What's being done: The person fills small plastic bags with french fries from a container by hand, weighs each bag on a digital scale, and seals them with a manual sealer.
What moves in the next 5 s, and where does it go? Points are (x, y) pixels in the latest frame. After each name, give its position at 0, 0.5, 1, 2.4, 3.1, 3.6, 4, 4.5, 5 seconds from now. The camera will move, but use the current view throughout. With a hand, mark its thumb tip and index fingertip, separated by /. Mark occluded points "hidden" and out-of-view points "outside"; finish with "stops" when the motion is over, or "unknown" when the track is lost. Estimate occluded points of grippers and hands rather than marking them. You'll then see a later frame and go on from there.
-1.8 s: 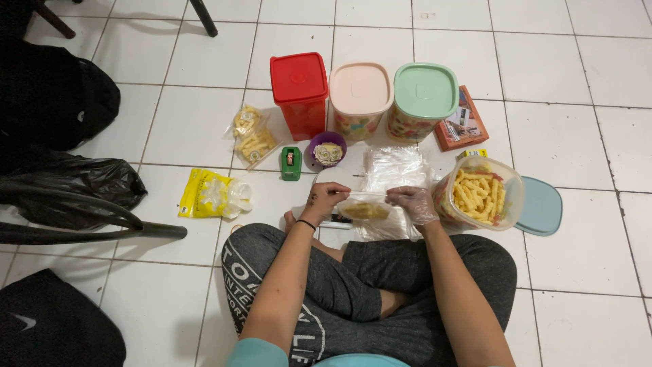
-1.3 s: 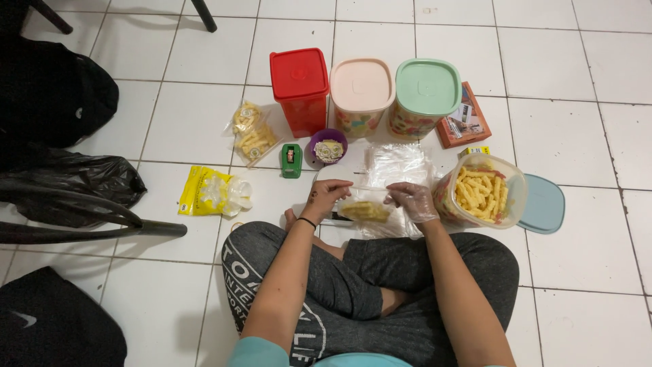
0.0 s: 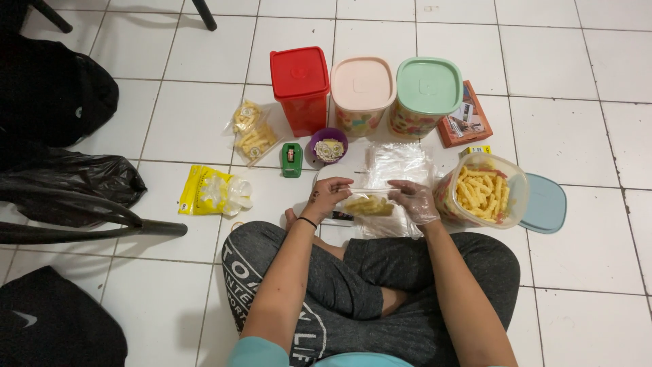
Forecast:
left hand: (350, 193)/(352, 182) (347, 193)/(354, 188) (350, 196)/(353, 192) (353, 199)/(356, 195) (351, 195)/(355, 195) (352, 193)/(357, 192) (329, 182)/(331, 181) (294, 165)/(284, 167) (292, 165)/(293, 169)
right hand: (389, 195)/(390, 183) (390, 196)/(387, 192) (388, 199)/(388, 190) (392, 197)/(392, 192) (384, 202)/(387, 198) (386, 200)/(385, 196) stops

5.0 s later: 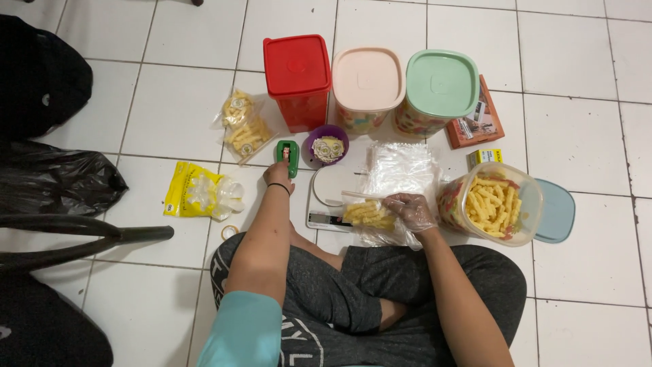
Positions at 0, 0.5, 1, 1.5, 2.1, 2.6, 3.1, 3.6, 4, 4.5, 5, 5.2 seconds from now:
left hand: (286, 160)/(287, 163) (281, 164)/(283, 167) (281, 165)/(282, 168) (283, 168)/(284, 170) (285, 172)/(287, 177) (298, 173)/(300, 175) (363, 189)/(367, 187) (365, 198)/(368, 198) (364, 196)/(366, 196) (364, 196)/(366, 201) (362, 195)/(366, 199) (363, 192)/(366, 196)
right hand: (387, 202)/(386, 199) (385, 192)/(386, 191) (383, 195)/(385, 195) (383, 193)/(385, 194) (381, 193)/(383, 193) (380, 193)/(382, 193) (377, 198)/(379, 194) stops

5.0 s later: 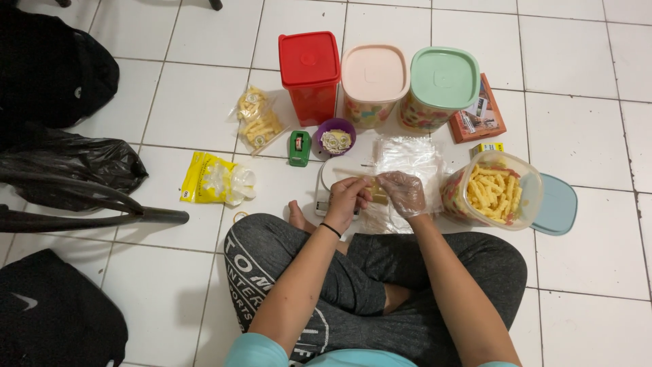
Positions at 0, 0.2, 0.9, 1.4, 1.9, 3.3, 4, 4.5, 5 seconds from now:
clear plastic bag of fries: (373, 189) (372, 188) (369, 188) (362, 185) (371, 187) (372, 207) (366, 188) (350, 182) (325, 159)
left hand: (366, 180)/(370, 184) (367, 176)/(370, 180) (367, 179)/(369, 185) (367, 182)/(370, 196) (363, 182)/(357, 183) (368, 193)/(369, 197) (353, 187)/(355, 188) (347, 166)/(326, 160) (321, 159)/(317, 160)
right hand: (378, 182)/(379, 179) (377, 183)/(379, 180) (375, 182)/(377, 179) (377, 180)/(378, 178) (380, 180)/(382, 177) (384, 195)/(381, 188) (357, 210)/(366, 197) (368, 175)/(365, 173) (373, 165)/(374, 164)

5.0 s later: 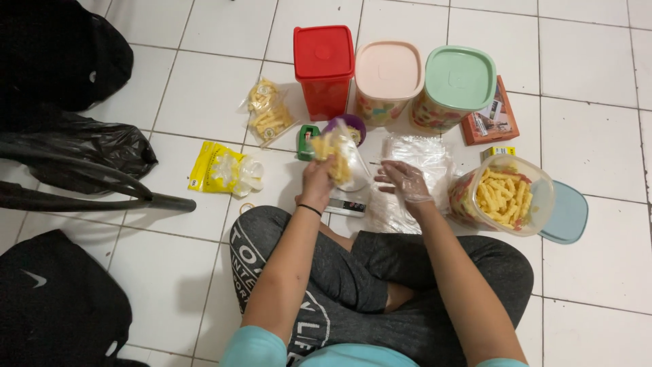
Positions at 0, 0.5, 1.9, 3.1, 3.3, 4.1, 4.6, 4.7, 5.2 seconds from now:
clear plastic bag of fries: (335, 155) (265, 115) (222, 116) stops
clear plastic bag: hidden (405, 196) (379, 191) (375, 203) (372, 199) (387, 210) (406, 208) (413, 208) (435, 193)
left hand: (332, 155)/(327, 155) (250, 105)/(267, 124) (359, 168)/(364, 169) (365, 182)/(367, 183) (365, 175)/(362, 176) (378, 193)/(375, 201) (415, 197)/(402, 182) (420, 193)/(412, 184) (424, 178)/(421, 183)
right hand: (384, 164)/(384, 163) (397, 189)/(397, 188) (379, 196)/(378, 194) (392, 188)/(392, 183) (394, 185)/(404, 174) (384, 196)/(387, 195) (407, 189)/(411, 191) (412, 191)/(416, 193) (463, 192)/(479, 172)

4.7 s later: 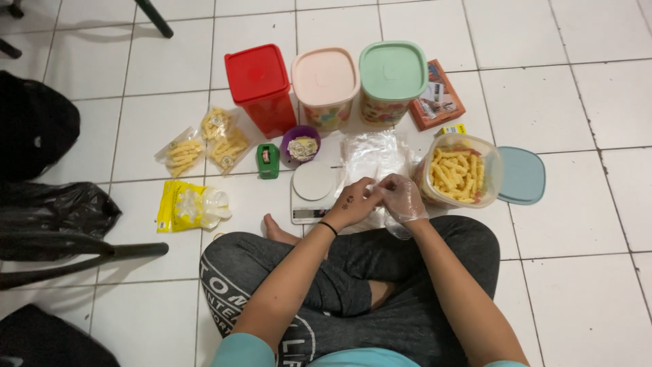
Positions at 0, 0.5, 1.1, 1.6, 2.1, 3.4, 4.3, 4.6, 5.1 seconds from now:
clear plastic bag: (375, 206) (394, 187) (396, 188) (397, 189) (400, 189) (410, 184) stops
handful of yellow fries: hidden hidden (451, 165) (453, 159) (425, 168) (423, 172) hidden hidden hidden
handful of yellow fries: hidden hidden hidden hidden hidden hidden hidden (450, 171) (477, 152)
left hand: (377, 191)/(371, 184) (382, 175)/(381, 180) (393, 173)/(392, 167) (394, 173)/(394, 174) (392, 166)/(392, 161) (406, 154)/(416, 147) (404, 166)/(406, 159) (406, 165)/(405, 159) (414, 166)/(410, 160)
right hand: (373, 190)/(377, 191) (425, 180)/(437, 157) (428, 179)/(434, 168) (448, 170)/(447, 159) (417, 179)/(414, 163) (434, 168)/(447, 149) (433, 188)/(444, 173) (432, 189)/(442, 172) (472, 164)/(480, 145)

